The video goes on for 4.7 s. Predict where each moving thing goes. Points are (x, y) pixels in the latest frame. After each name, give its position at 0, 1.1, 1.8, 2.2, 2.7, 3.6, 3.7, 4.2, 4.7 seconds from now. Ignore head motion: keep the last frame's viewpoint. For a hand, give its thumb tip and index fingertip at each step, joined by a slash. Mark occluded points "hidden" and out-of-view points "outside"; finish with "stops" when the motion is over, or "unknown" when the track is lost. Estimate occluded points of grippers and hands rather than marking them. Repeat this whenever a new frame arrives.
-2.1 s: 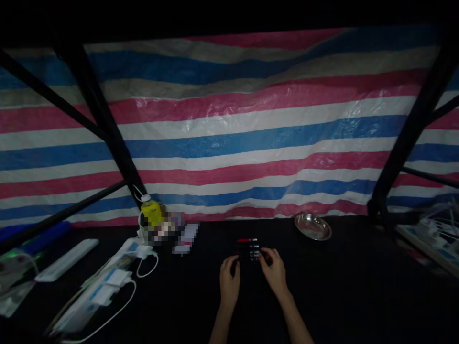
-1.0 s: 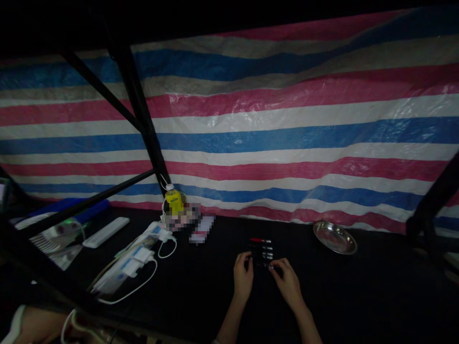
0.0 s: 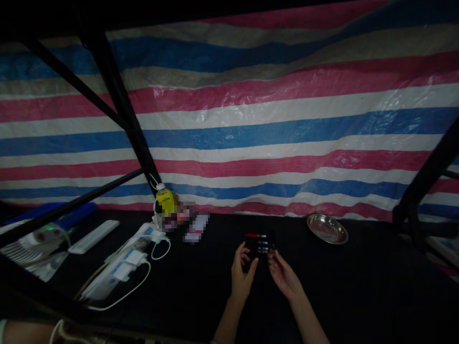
black pen: (261, 249) (250, 258) (255, 256) stops
left hand: (254, 259)/(244, 244) (249, 257)/(244, 250) (246, 252)/(248, 250) (250, 252)/(252, 251) (254, 257)/(255, 257) (244, 257)/(246, 254) stops
right hand: (273, 252)/(272, 251) (258, 264)/(256, 261) (257, 265)/(258, 266) (261, 260)/(262, 259) (264, 259)/(263, 254) (256, 273)/(252, 265) (256, 272)/(252, 269) (273, 251)/(270, 251) (287, 249)/(284, 250)

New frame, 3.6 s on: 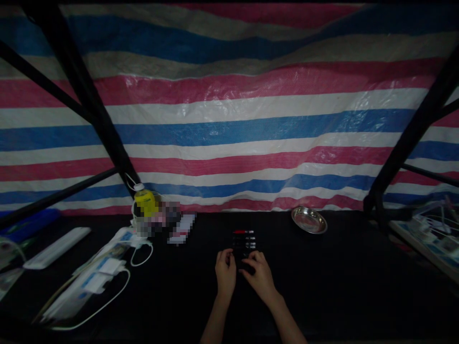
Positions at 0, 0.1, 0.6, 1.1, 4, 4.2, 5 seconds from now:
left hand: (231, 254)/(234, 251) (231, 254)/(234, 251) (231, 253)/(233, 251) (231, 253)/(234, 251) (236, 282)/(238, 269) (230, 245)/(230, 241) (251, 240)/(247, 235)
right hand: (243, 269)/(240, 262) (244, 269)/(240, 266) (260, 247)/(257, 247) (273, 243)/(271, 244) (255, 248)/(252, 246) (258, 244)/(256, 242) (260, 248)/(257, 250)

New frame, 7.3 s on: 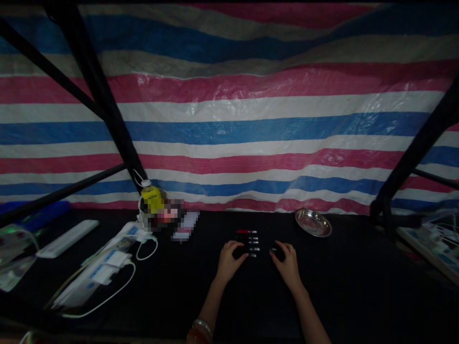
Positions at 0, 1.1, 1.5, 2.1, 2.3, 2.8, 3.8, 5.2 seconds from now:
black pen: (248, 245) (248, 245) (248, 242) (263, 229) (261, 234) (248, 238) (247, 245) (248, 247)
left hand: (246, 255)/(245, 246) (248, 254)/(245, 248) (248, 254)/(245, 249) (243, 246)/(240, 245) (242, 244)/(239, 244) (230, 238)/(235, 240) (236, 243)/(239, 241) (234, 243)/(235, 239)
right hand: (273, 253)/(275, 242) (275, 254)/(272, 246) (258, 244)/(255, 240) (268, 237)/(266, 235) (267, 239)/(264, 237) (264, 240)/(260, 241) (275, 236)/(271, 235) (265, 257)/(272, 241)

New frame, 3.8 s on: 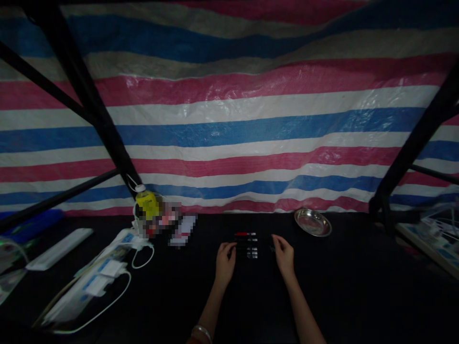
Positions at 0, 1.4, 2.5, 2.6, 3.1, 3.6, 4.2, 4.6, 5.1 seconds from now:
black pen: (247, 240) (247, 240) (247, 241) (247, 241) (257, 239) (250, 242) (251, 250) (250, 250) (248, 249)
left hand: (235, 247)/(238, 244) (233, 246)/(234, 242) (233, 246)/(233, 241) (233, 245)/(233, 241) (232, 244)/(233, 242) (240, 251)/(238, 237) (249, 260)/(252, 247) (242, 254)/(248, 244) (244, 253)/(246, 243)
right hand: (274, 238)/(271, 236) (265, 259)/(272, 243) (258, 243)/(256, 240) (259, 242)/(257, 240) (263, 244)/(261, 242) (260, 248)/(258, 247) (257, 256)/(254, 257) (256, 253)/(253, 252) (258, 249)/(255, 249)

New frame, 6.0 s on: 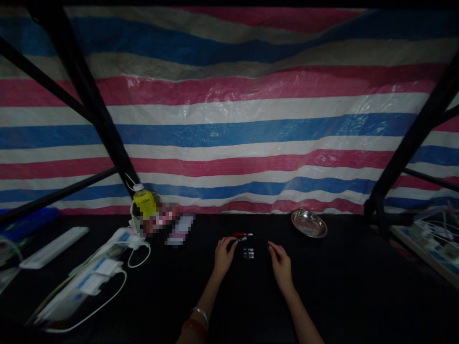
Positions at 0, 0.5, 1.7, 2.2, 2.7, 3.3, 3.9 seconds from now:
red pen: (242, 234) (242, 234) (242, 234) (243, 235) (243, 230) (252, 226) (239, 235)
left hand: (236, 242)/(238, 241) (236, 243)/(238, 241) (231, 242)/(235, 239) (232, 241)/(236, 240) (231, 240)/(235, 240) (231, 237)/(233, 238) (233, 239)/(232, 232)
right hand: (271, 248)/(268, 242) (266, 253)/(262, 249) (265, 247)/(262, 242) (256, 234)/(252, 231) (252, 231)/(250, 231) (257, 234)/(254, 234) (249, 238)/(246, 236)

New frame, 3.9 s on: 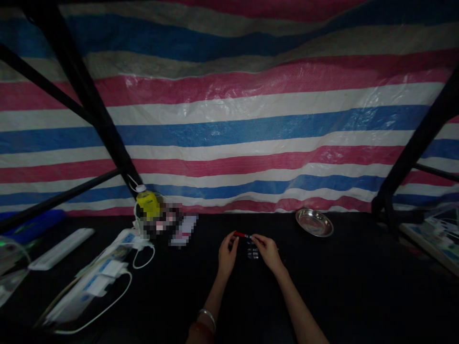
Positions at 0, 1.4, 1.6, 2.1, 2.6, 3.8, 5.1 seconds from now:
right hand: (253, 238)/(250, 235) (274, 243)/(270, 238) (272, 244)/(268, 240) (270, 245)/(269, 241) (266, 247)/(270, 238) (265, 244)/(269, 239) (272, 240)/(271, 241)

